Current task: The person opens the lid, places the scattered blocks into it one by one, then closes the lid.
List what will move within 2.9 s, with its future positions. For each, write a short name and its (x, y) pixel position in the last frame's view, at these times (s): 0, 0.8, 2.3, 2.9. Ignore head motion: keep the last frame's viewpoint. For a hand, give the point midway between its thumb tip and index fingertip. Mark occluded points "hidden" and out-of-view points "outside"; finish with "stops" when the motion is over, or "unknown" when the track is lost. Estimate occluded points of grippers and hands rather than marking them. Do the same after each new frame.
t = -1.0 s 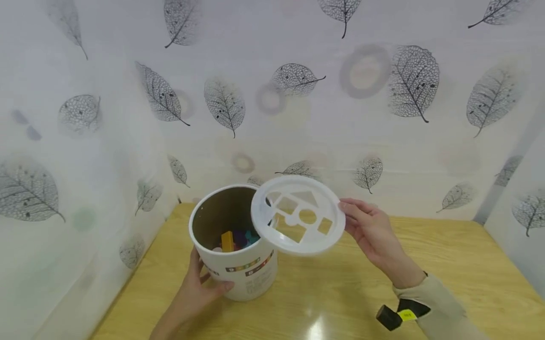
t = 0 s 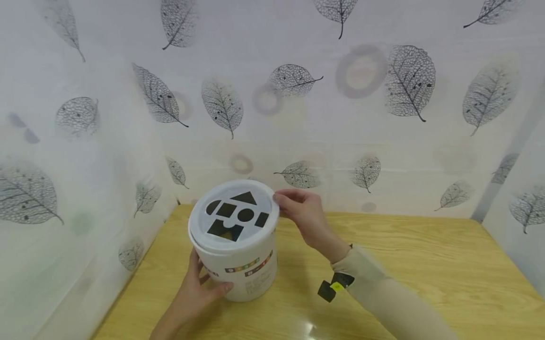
white shape-sorter lid: (234, 214) (232, 216) (240, 221) (287, 224)
white toy block bucket: (236, 249) (236, 250) (244, 253) (287, 256)
left hand: (216, 259) (174, 204) (213, 222) (264, 226)
right hand: (274, 196) (256, 198) (260, 227) (311, 231)

